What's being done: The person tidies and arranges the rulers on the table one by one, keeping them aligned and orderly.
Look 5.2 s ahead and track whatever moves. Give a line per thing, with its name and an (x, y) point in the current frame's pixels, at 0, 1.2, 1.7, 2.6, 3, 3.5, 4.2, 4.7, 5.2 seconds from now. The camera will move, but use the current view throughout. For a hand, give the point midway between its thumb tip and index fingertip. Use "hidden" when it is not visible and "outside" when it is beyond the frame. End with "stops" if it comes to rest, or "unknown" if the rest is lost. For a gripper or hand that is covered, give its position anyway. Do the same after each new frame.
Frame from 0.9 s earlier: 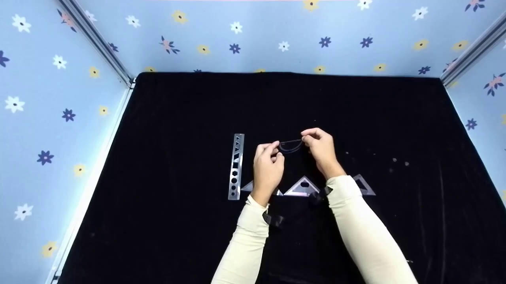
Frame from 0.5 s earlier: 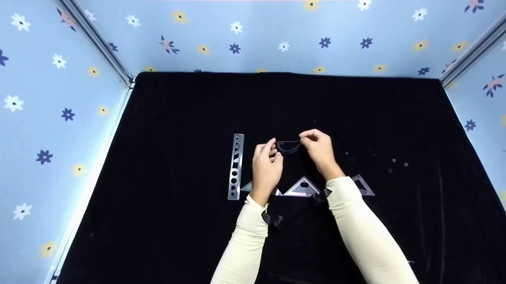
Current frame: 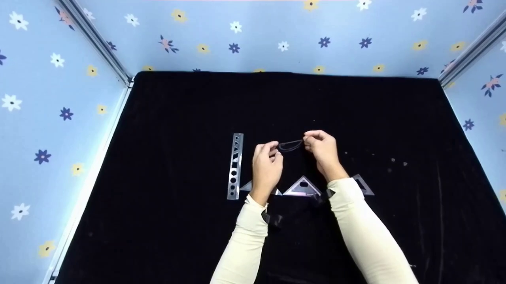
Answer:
semicircular protractor: (291, 145) (292, 148) (297, 147) (311, 153) (318, 155) (331, 160) (345, 168) (358, 168) (373, 173)
left hand: (273, 145) (273, 149) (278, 151) (290, 154) (296, 157) (310, 160) (323, 168) (336, 168) (349, 176)
right hand: (299, 134) (300, 139) (305, 141) (320, 149) (327, 153) (341, 158) (355, 165) (368, 166) (384, 170)

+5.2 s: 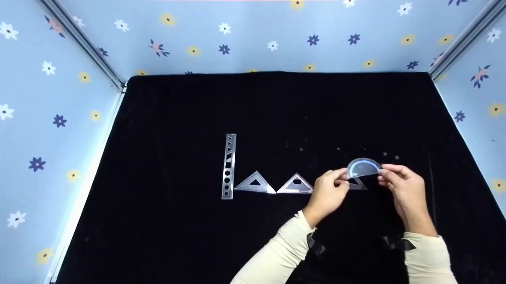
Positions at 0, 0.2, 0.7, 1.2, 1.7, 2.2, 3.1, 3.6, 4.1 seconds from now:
semicircular protractor: (364, 167) (369, 169) (376, 174) (383, 175) (384, 178) (384, 179) (384, 179) (383, 180) hidden
left hand: (341, 172) (345, 174) (355, 179) (363, 181) stops
right hand: (374, 165) (379, 167) (386, 170) (393, 172) (392, 175) (393, 177) stops

